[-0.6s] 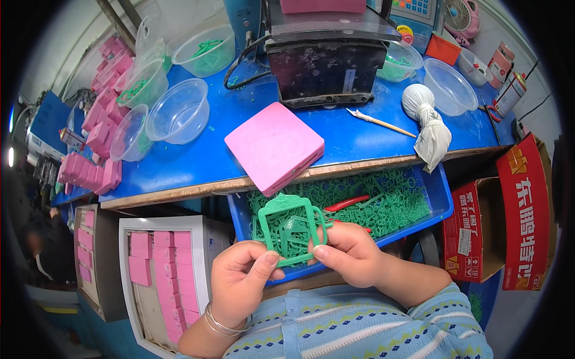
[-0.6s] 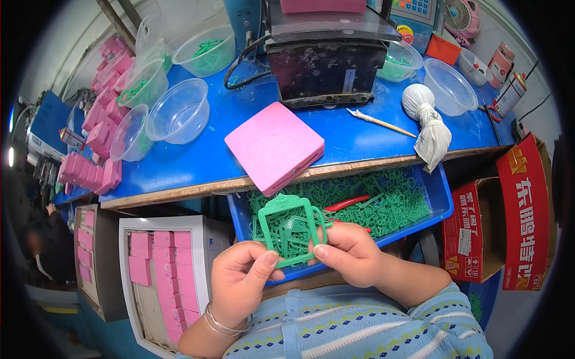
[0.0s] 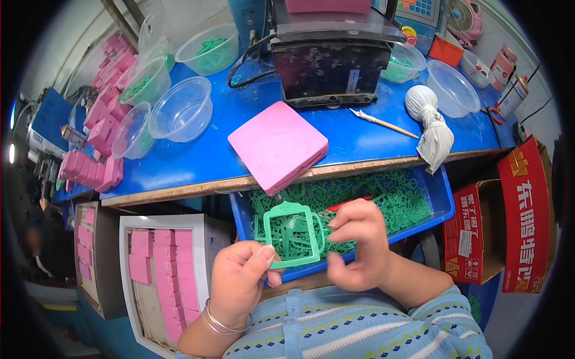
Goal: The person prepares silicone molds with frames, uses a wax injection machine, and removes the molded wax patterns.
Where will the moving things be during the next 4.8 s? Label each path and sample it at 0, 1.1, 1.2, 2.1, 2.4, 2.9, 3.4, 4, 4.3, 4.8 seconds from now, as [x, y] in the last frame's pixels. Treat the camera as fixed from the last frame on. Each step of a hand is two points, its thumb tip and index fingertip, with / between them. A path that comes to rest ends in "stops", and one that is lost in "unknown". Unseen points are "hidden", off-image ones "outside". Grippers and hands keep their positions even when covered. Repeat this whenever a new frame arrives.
green square wax frame: [292, 235] [298, 283] [297, 285] [303, 265] [294, 258] [290, 262] [302, 251] [297, 257] [301, 248] [288, 253]
left hand: [266, 250]/[276, 262] [279, 256]/[293, 263] [279, 254]/[292, 262] [269, 261]/[282, 279] [272, 260]/[272, 269] [271, 269]/[266, 277] [279, 250]/[281, 260] [274, 249]/[279, 272] [289, 260]/[287, 263] [250, 246]/[262, 254]
right hand: [330, 250]/[332, 236] [318, 250]/[319, 261] [314, 254]/[317, 265] [321, 240]/[329, 254] [318, 250]/[329, 262] [317, 245]/[318, 264] [324, 237]/[322, 257] [322, 249]/[314, 236] [326, 228]/[323, 236] [316, 254]/[325, 260]

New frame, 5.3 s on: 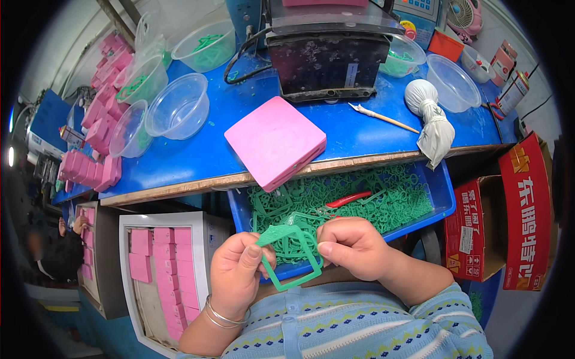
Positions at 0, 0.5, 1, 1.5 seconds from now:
green square wax frame: [289, 257] [192, 151] hidden hidden
left hand: [253, 246]/[265, 257] [166, 158]/[171, 160] [171, 43]/[175, 46] [289, 204]/[270, 133]
right hand: [319, 249]/[332, 260] [284, 205]/[300, 144] [277, 204]/[280, 160] [292, 192]/[291, 160]

